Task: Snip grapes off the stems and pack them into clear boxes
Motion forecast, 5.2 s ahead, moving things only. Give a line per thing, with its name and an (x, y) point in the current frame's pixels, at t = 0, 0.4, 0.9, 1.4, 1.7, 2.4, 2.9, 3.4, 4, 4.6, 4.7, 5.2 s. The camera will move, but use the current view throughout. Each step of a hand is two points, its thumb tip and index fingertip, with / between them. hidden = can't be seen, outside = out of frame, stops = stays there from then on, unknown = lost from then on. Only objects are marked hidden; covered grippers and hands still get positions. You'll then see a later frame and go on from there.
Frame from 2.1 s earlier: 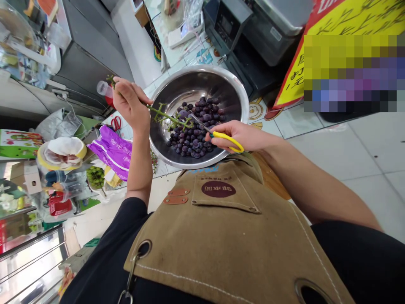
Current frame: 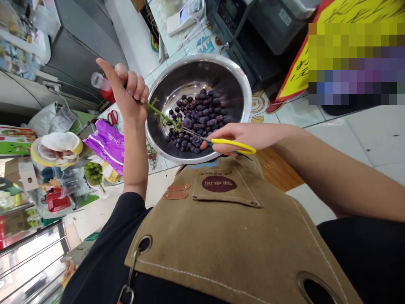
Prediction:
green grape stem: (161, 115) (162, 115) (160, 114) (155, 115) (158, 115) (158, 120) (138, 115) (127, 109) (140, 117) (130, 117) stops
yellow and teal scissors: (216, 143) (212, 140) (207, 138) (210, 138) (207, 135) (197, 141) (210, 132) (275, 128) hidden hidden hidden hidden
steel bowl of purple grapes: (199, 109) (199, 109) (199, 109) (199, 109) (199, 109) (199, 109) (199, 109) (199, 109) (199, 109) (192, 121) (195, 127) (260, 193)
left hand: (87, 57)/(122, 85) (96, 61)/(123, 86) (96, 61)/(127, 91) (95, 91)/(124, 96) (94, 80)/(124, 96) (102, 84)/(127, 107) (72, 98)/(103, 110) (137, 111)/(128, 112) (149, 123)/(137, 118) (160, 153)/(155, 147) (157, 157)/(153, 150) (190, 173)/(190, 162)
right hand: (208, 150)/(206, 153) (204, 152)/(202, 151) (198, 151)/(201, 150) (200, 131)/(193, 153) (198, 123)/(190, 150) (194, 131)/(187, 151) (204, 126)/(198, 136) (257, 130)/(274, 125) (252, 107)/(248, 112) (235, 133)/(241, 121) (242, 147)/(250, 133) (292, 271)/(312, 267)

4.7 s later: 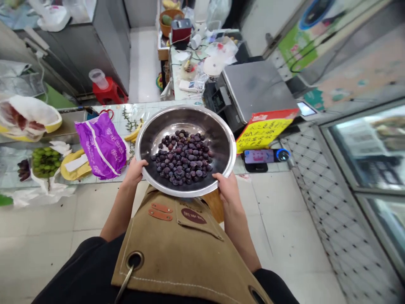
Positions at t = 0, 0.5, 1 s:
steel bowl of purple grapes: (186, 150) (215, 205) outside
left hand: (148, 163)/(145, 155) (173, 182)/(174, 174) (229, 253)/(232, 234)
right hand: (212, 173)/(217, 166) (226, 257)/(234, 255) outside

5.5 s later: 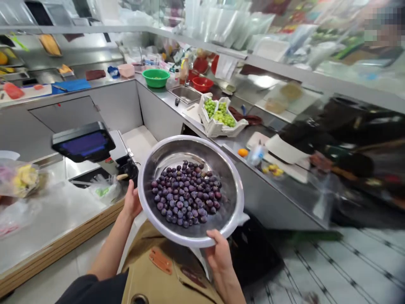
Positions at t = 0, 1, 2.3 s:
steel bowl of purple grapes: (190, 190) (145, 97) (107, 69)
left hand: (140, 172)/(153, 175) (141, 107)/(138, 108) (108, 78)/(105, 83)
right hand: (205, 228)/(211, 232) (157, 96)/(159, 97) (118, 68)/(119, 72)

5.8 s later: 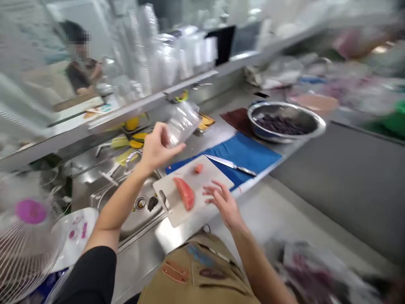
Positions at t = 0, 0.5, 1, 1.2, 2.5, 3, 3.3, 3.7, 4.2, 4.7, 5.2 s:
clear plastic clamshell box: (181, 123) (323, 187) outside outside (375, 124) (365, 120) (379, 113) (391, 113) outside (366, 131) (322, 141)
single purple grape: hidden hidden hidden hidden outside outside outside outside outside (394, 132) (337, 146)
left hand: (182, 142)/(167, 133) (325, 194)/(318, 198) outside outside (369, 127)/(368, 120) (367, 123)/(368, 122) (386, 121)/(386, 123) (396, 121)/(398, 122) outside (375, 130)/(352, 123) (333, 130)/(302, 134)
right hand: (212, 190)/(210, 182) (319, 197)/(311, 189) outside/(394, 182) outside/(402, 174) (385, 122)/(369, 130) outside outside/(402, 139) outside outside outside/(393, 134) (300, 151)/(282, 148)

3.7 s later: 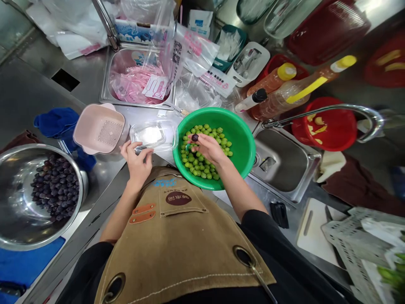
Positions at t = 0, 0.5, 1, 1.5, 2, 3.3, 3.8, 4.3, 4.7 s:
clear plastic clamshell box: (149, 137) (143, 145) (78, 215) (25, 251) (21, 243) (16, 222) (10, 231) (7, 234) (11, 235)
single purple grape: (195, 138) (155, 151) (100, 212) (55, 241) (50, 237) hidden hidden hidden hidden
left hand: (149, 152)/(152, 152) (162, 164)/(115, 142) (101, 198)/(57, 209) (30, 234)/(16, 234) (7, 246)/(15, 229) outside/(20, 209) outside/(10, 216) outside/(6, 224) outside/(5, 225)
right hand: (194, 136)/(188, 138) (152, 152)/(155, 154) (104, 217)/(103, 212) (82, 203)/(71, 198) (88, 195)/(85, 194) (28, 222)/(20, 228) (2, 233)/outside (33, 203)/(37, 200) (86, 195)/(83, 189)

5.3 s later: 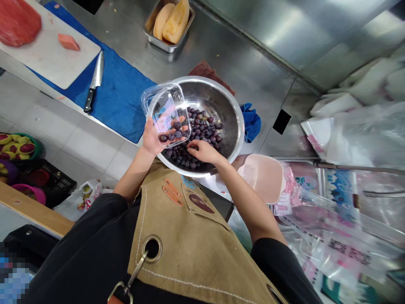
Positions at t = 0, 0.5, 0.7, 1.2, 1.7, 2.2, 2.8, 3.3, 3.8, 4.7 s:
clear plastic clamshell box: (167, 115) (176, 115) (173, 114) (178, 116) (177, 117) (176, 114) (181, 121) (202, 129) (243, 167) (273, 290)
left hand: (150, 105)/(171, 105) (161, 113)/(179, 111) (159, 112)/(180, 112) (166, 115)/(182, 112) (168, 118)/(181, 113) (171, 119)/(181, 112) (171, 117)/(185, 119) (194, 123)/(207, 129) (245, 163)/(246, 167) (289, 295)/(271, 283)
right hand: (188, 148)/(187, 149) (168, 136)/(165, 135) (178, 127)/(172, 127) (187, 131)/(190, 118) (186, 130)/(176, 126) (182, 163)/(183, 148) (205, 130)/(205, 122) (240, 124)/(230, 113) (316, 224)/(289, 199) (211, 285)/(225, 265)

